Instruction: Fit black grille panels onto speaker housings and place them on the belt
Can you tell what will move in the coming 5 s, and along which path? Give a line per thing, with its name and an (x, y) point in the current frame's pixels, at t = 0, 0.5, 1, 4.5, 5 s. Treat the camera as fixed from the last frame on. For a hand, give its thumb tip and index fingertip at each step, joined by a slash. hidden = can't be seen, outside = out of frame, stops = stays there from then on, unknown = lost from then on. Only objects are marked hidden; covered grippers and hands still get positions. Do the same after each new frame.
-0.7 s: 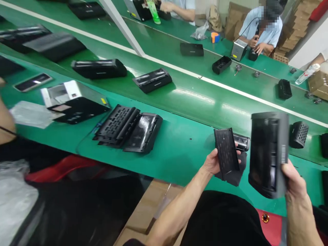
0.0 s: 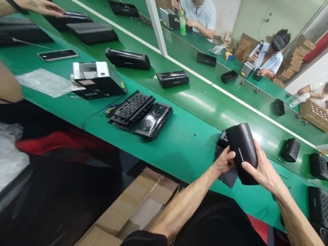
black speaker housing with white logo: (243, 153) (246, 148) (250, 157) hidden hidden
taped cardboard box of wrapped parts: hidden hidden hidden (128, 230) (139, 192)
left hand: (235, 154)/(242, 146) (238, 149)/(238, 141) (235, 152)/(237, 129) outside/(170, 238) (148, 187)/(145, 184)
right hand: (243, 161)/(254, 139) (248, 171)/(269, 154) (263, 179)/(270, 160) (172, 209)/(177, 203) (161, 169)/(161, 168)

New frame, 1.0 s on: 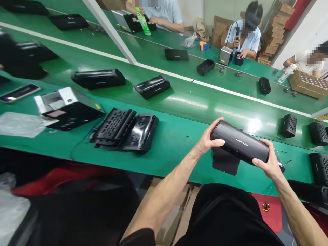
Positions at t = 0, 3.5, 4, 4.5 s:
taped cardboard box of wrapped parts: hidden (152, 232) (155, 199) (159, 193)
left hand: (222, 142)/(222, 118) (189, 236)/(194, 228) (163, 192)/(159, 190) (154, 206)/(137, 219)
right hand: (255, 160)/(262, 140) (189, 204)/(192, 198) (170, 173)/(170, 173) (167, 158)/(174, 157)

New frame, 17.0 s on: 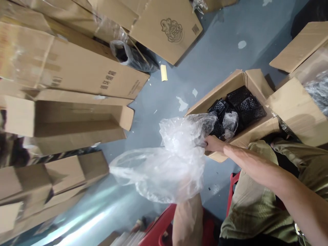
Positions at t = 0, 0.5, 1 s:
clear plastic bag: hidden (190, 186) (187, 155)
clear plastic bag: (186, 131) (218, 121) (208, 166)
right hand: (204, 150)/(205, 149) (195, 139)/(194, 134) (185, 154)/(186, 152)

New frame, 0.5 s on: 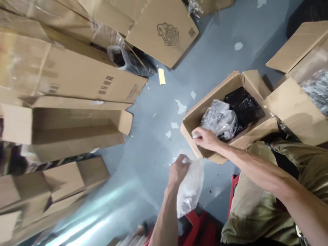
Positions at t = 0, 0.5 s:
clear plastic bag: (190, 186) (187, 156)
clear plastic bag: (218, 120) (208, 166)
left hand: (192, 158)/(190, 156) (201, 158)/(194, 153)
right hand: (195, 139)/(194, 134) (184, 154)/(186, 152)

